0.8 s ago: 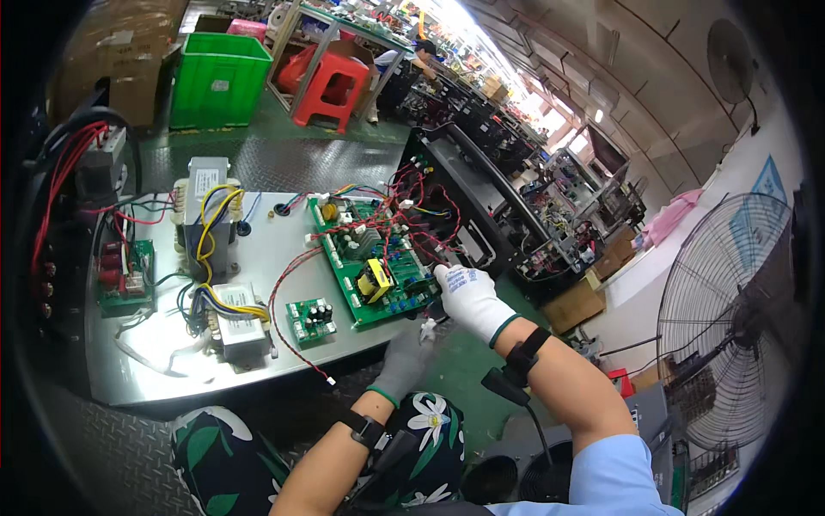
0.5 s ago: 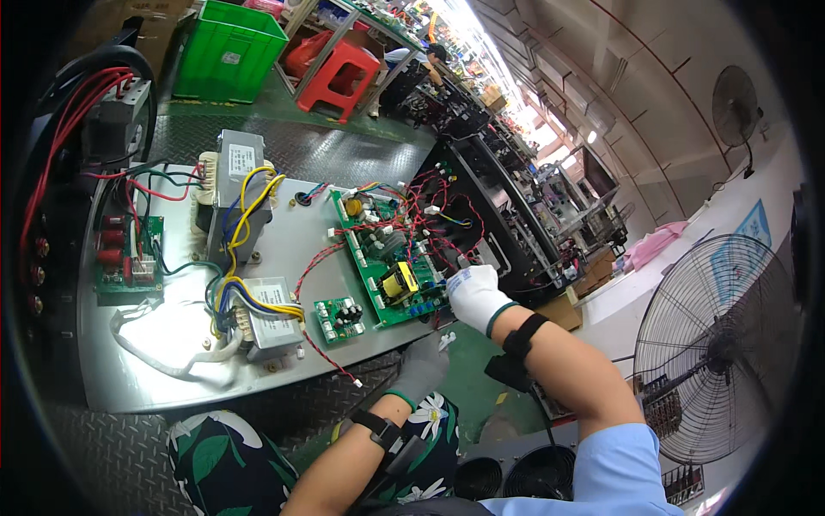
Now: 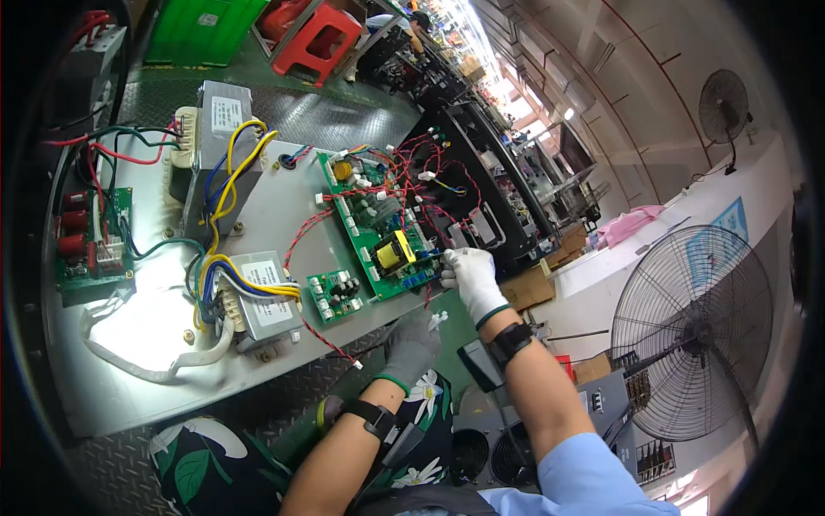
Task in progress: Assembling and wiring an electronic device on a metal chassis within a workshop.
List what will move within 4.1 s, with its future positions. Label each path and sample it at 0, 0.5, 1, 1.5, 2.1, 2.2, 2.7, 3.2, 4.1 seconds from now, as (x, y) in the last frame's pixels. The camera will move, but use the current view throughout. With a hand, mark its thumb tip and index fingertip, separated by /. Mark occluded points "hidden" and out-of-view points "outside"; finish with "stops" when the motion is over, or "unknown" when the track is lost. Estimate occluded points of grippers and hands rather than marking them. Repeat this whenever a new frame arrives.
bunch of white cable ties: (438, 319) (435, 323) (432, 322) (428, 323) (420, 331) (416, 330) (438, 254) (420, 306) (380, 413)
left hand: (433, 326)/(427, 321) (432, 328)/(424, 323) (431, 329)/(422, 322) (430, 325)/(420, 323) (421, 329)/(419, 330) (419, 327)/(417, 325) (427, 257)/(434, 243) (425, 249)/(413, 239) (372, 420)/(383, 388)
right hand: (446, 253)/(443, 259) (445, 256)/(441, 252) (443, 255)/(443, 251) (439, 264)/(443, 258) (440, 286)/(440, 257) (437, 287)/(439, 258) (432, 291)/(433, 267) (419, 287)/(428, 262) (428, 284)/(433, 256)

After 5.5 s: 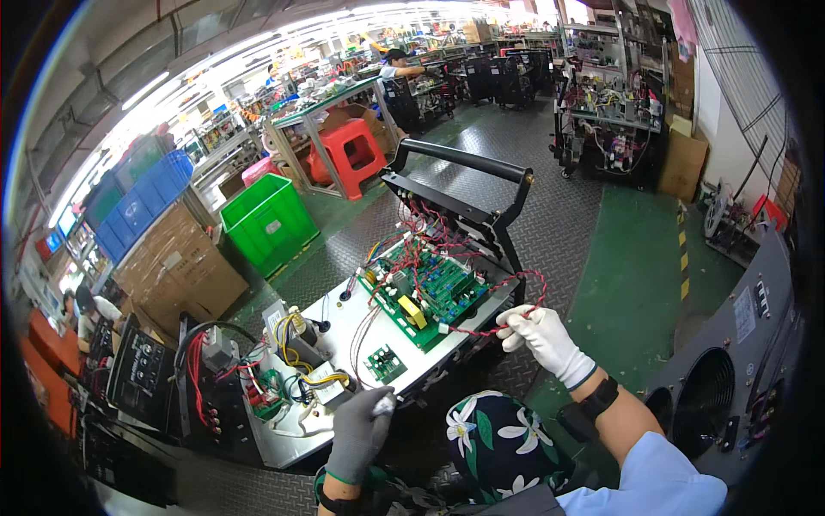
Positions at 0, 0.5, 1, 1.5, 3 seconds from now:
bunch of white cable ties: (384, 405) hidden hidden hidden (319, 397)
red and black twisted wire with white connector: (526, 313) (468, 332) (375, 322) (359, 368) (347, 374)
left hand: (390, 406)/(391, 392) (396, 339)/(386, 325) (312, 317)/(310, 316) (343, 366)/(350, 370) (335, 379)/(336, 377)
right hand: (512, 318)/(502, 323) (441, 342)/(435, 341) (479, 361)/(470, 360) (361, 376)/(345, 366) (353, 366)/(342, 352)

